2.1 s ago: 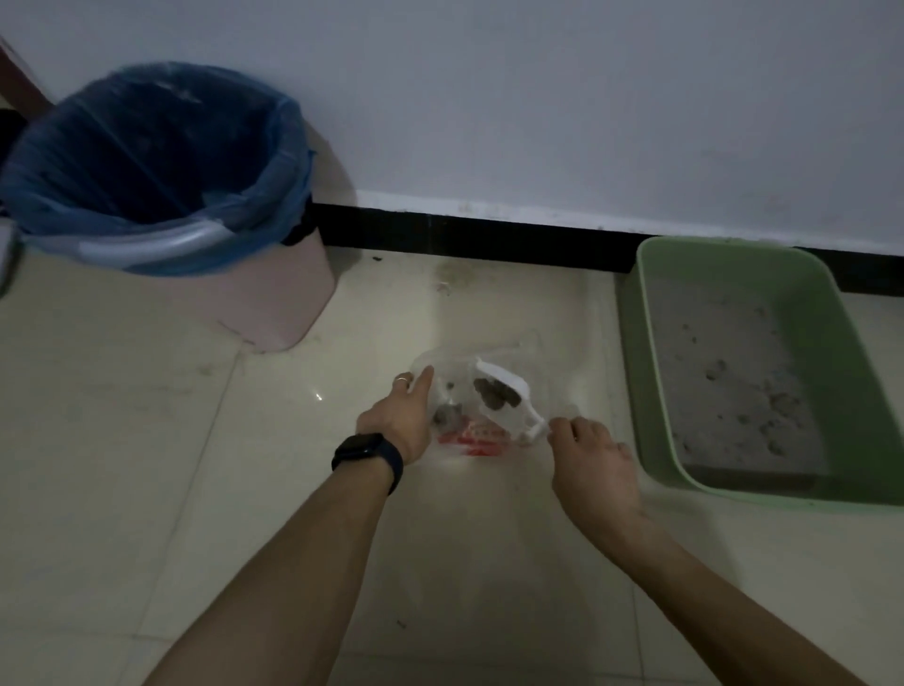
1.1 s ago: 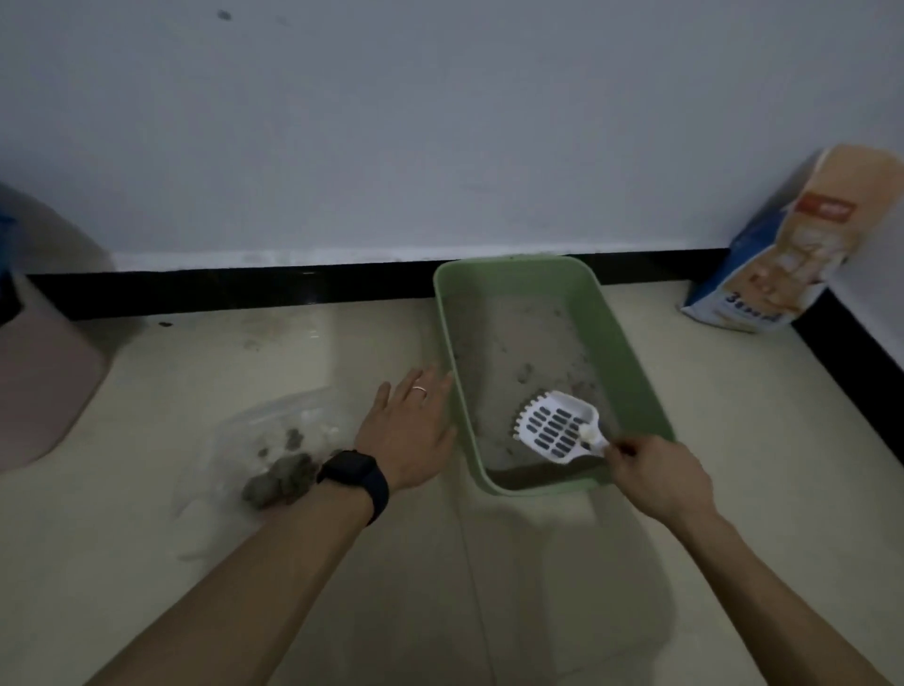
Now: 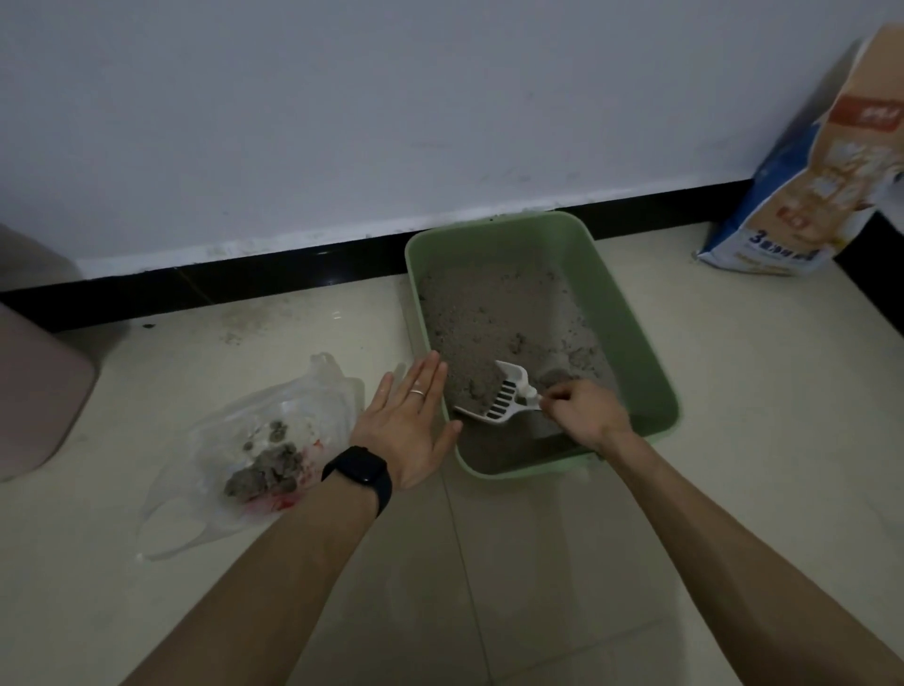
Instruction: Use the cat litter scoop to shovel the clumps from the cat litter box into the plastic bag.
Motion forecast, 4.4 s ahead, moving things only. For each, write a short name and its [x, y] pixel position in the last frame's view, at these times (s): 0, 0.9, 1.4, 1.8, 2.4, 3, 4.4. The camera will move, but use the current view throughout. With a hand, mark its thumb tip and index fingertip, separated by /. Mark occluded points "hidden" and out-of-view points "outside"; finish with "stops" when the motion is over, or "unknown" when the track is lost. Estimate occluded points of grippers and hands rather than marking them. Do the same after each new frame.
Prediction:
white slotted litter scoop: [506, 400] [540, 386] [432, 392] [302, 441] [361, 399] [627, 419] [545, 295]
left hand: [458, 414]/[440, 356] [456, 414]/[438, 358] [290, 440]/[273, 369] [241, 490]/[204, 419] [257, 465]/[230, 397] [466, 386]/[446, 330] [477, 382]/[435, 324]
right hand: [546, 404]/[539, 413] [581, 430]/[574, 436] [480, 439]/[469, 454] [358, 465]/[349, 453] [403, 440]/[405, 430] [673, 433]/[666, 423] [557, 297]/[562, 329]

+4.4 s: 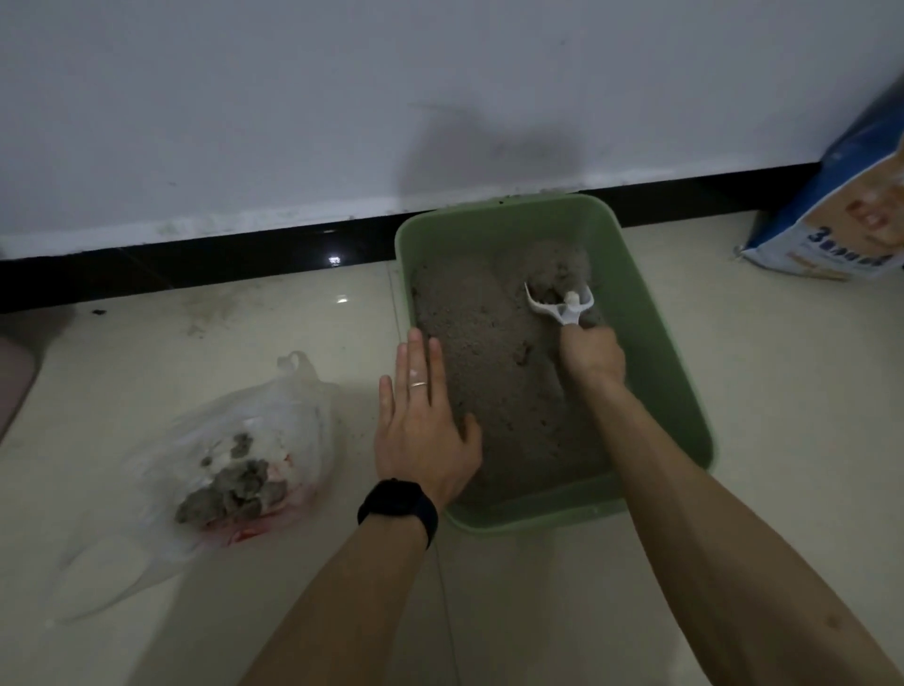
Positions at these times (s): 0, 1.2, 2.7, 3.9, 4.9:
white slotted litter scoop: [561, 298] [543, 410] [255, 456] [568, 419] [530, 325]
left hand: [472, 407]/[425, 336] [459, 486]/[425, 371] [144, 532]/[135, 450] [454, 349]/[415, 297] [453, 365]/[421, 294]
right hand: [576, 303]/[577, 337] [569, 472]/[567, 504] [324, 526]/[315, 498] [594, 440]/[604, 461] [549, 353]/[538, 368]

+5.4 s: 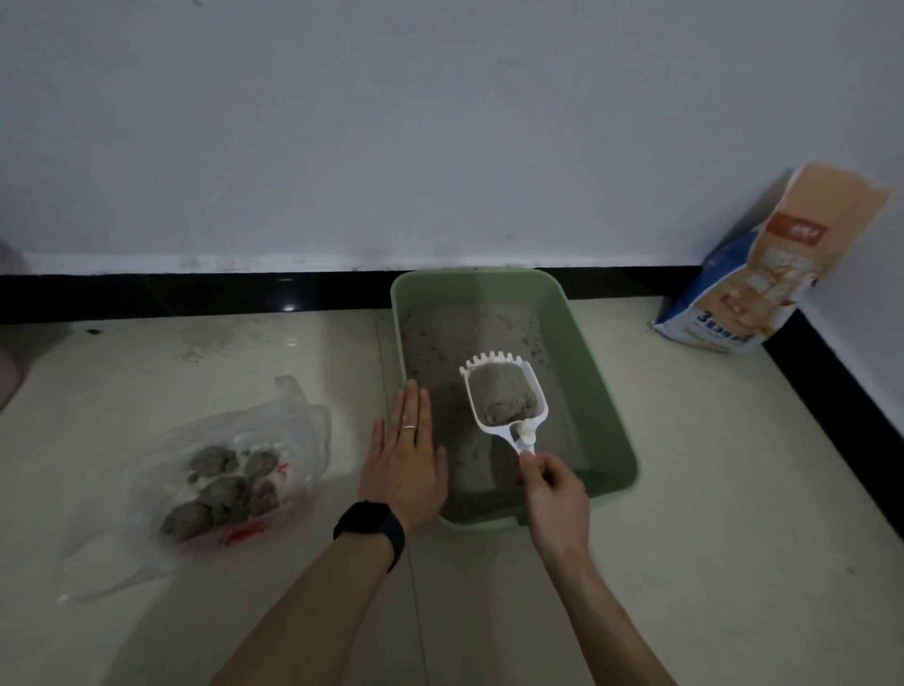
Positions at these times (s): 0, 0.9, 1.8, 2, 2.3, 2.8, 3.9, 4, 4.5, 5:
white slotted litter scoop: [508, 405] [506, 421] [252, 459] [259, 469] [365, 428] [580, 462] [520, 335] [522, 327] [527, 374] [533, 404]
left hand: [441, 440]/[417, 386] [408, 444]/[395, 390] [138, 538]/[143, 456] [140, 532]/[137, 453] [198, 466]/[181, 406] [431, 411]/[401, 362] [465, 407]/[425, 348] [468, 405]/[427, 346] [448, 439]/[422, 370] [453, 455]/[426, 387]
right hand: [528, 453]/[528, 485] [528, 478]/[525, 509] [321, 511]/[314, 492] [320, 512]/[321, 499] [401, 477]/[404, 481] [605, 477]/[612, 487] [529, 347]/[532, 346] [531, 354]/[539, 347] [540, 425]/[539, 416] [550, 457]/[540, 466]

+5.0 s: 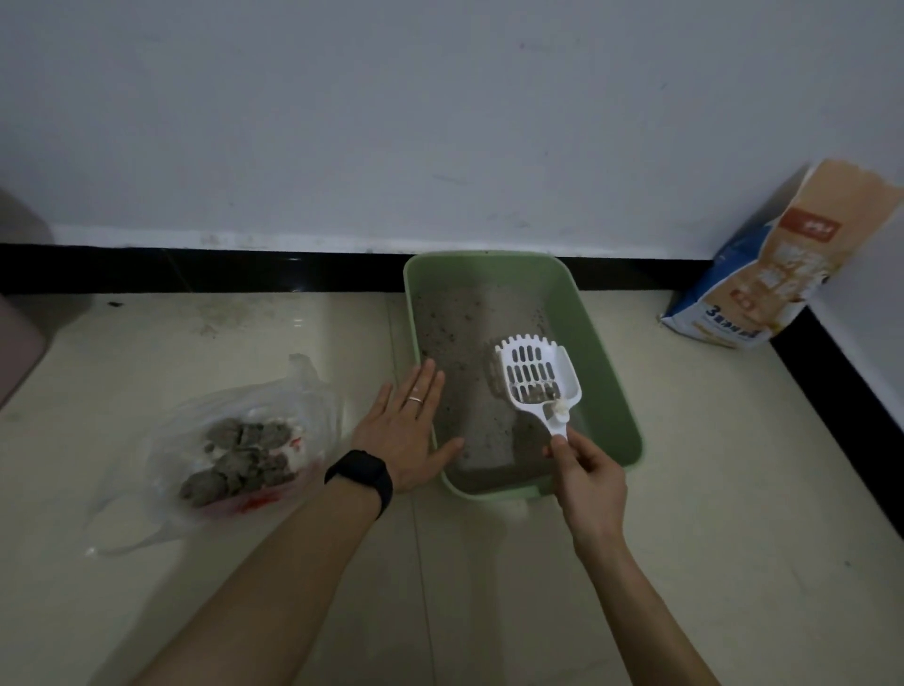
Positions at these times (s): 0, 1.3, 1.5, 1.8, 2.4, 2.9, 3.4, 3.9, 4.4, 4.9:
white slotted litter scoop: [542, 386] [272, 434] [273, 433] [299, 416] [568, 428] [576, 433] [494, 433] [516, 399] [527, 410] [505, 394]
left hand: [462, 433]/[438, 366] [180, 491]/[156, 426] [187, 495]/[162, 425] [211, 472]/[196, 403] [413, 410]/[394, 361] [441, 411]/[417, 363] [446, 410]/[419, 360] [439, 414]/[423, 361] [441, 417]/[424, 361] [369, 398]/[362, 346]
right hand: [558, 438]/[547, 446] [338, 491]/[310, 457] [350, 489]/[321, 454] [356, 469]/[336, 434] [602, 437]/[609, 458] [612, 427]/[628, 433] [527, 433]/[520, 435] [555, 432]/[547, 437] [556, 457]/[541, 470] [540, 443]/[528, 454]

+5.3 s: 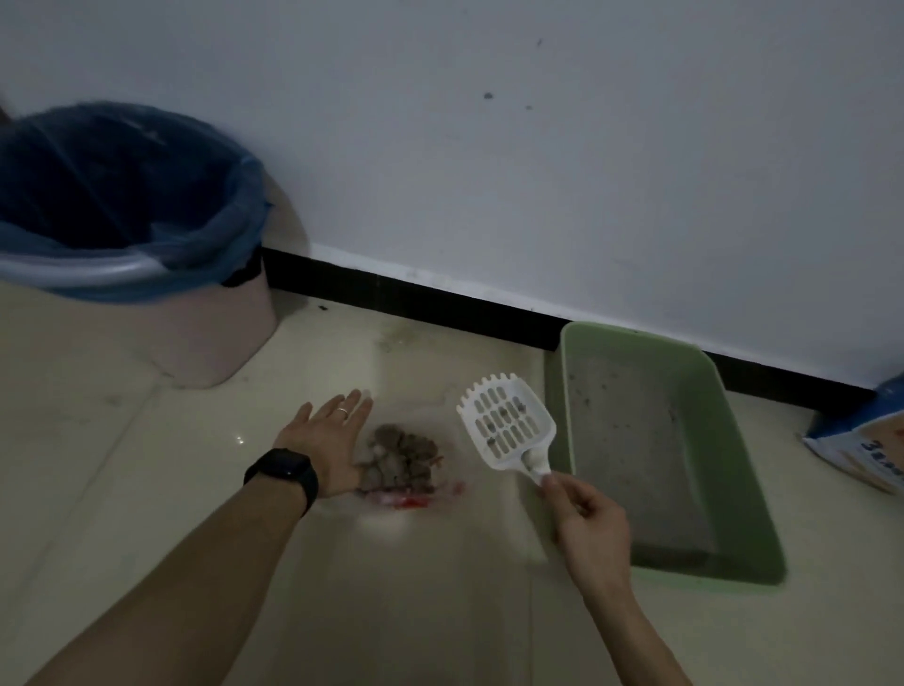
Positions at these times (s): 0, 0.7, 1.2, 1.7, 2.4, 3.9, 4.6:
white slotted litter scoop: [513, 431] [449, 451] [448, 469] [460, 460] [681, 513] [666, 449] [584, 440]
left hand: [375, 461]/[370, 390] [394, 481]/[383, 409] [413, 460]/[424, 435] [418, 448]/[435, 417] [589, 458]/[568, 406] [577, 444]/[571, 395] [443, 448]/[443, 384]
right hand: [549, 478]/[544, 474] [504, 511]/[493, 481] [519, 520]/[497, 488] [519, 519]/[504, 486] [724, 546]/[711, 552] [689, 501]/[681, 500] [616, 502]/[611, 498]

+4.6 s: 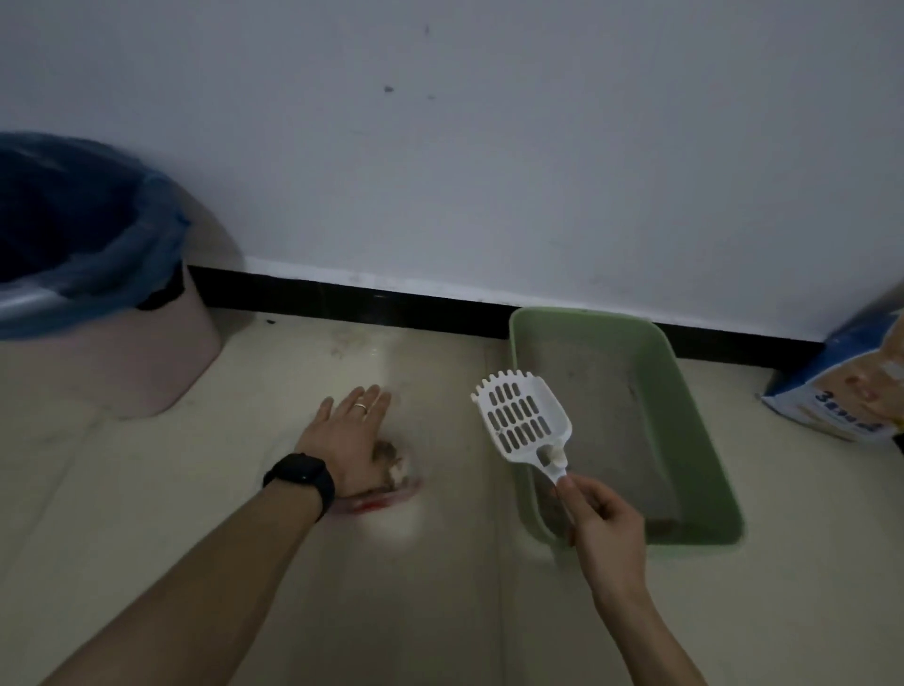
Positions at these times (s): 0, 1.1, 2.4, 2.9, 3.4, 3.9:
white slotted litter scoop: [527, 424] [402, 464] [576, 459] [550, 411] [544, 376] [574, 378]
left hand: [391, 449]/[388, 384] [344, 493]/[320, 422] [533, 447]/[523, 402] stops
right hand: [562, 481]/[557, 478] [456, 501]/[449, 485] [603, 473]/[612, 499] [557, 427]/[553, 446] [543, 395]/[535, 400] [580, 413]/[569, 416]

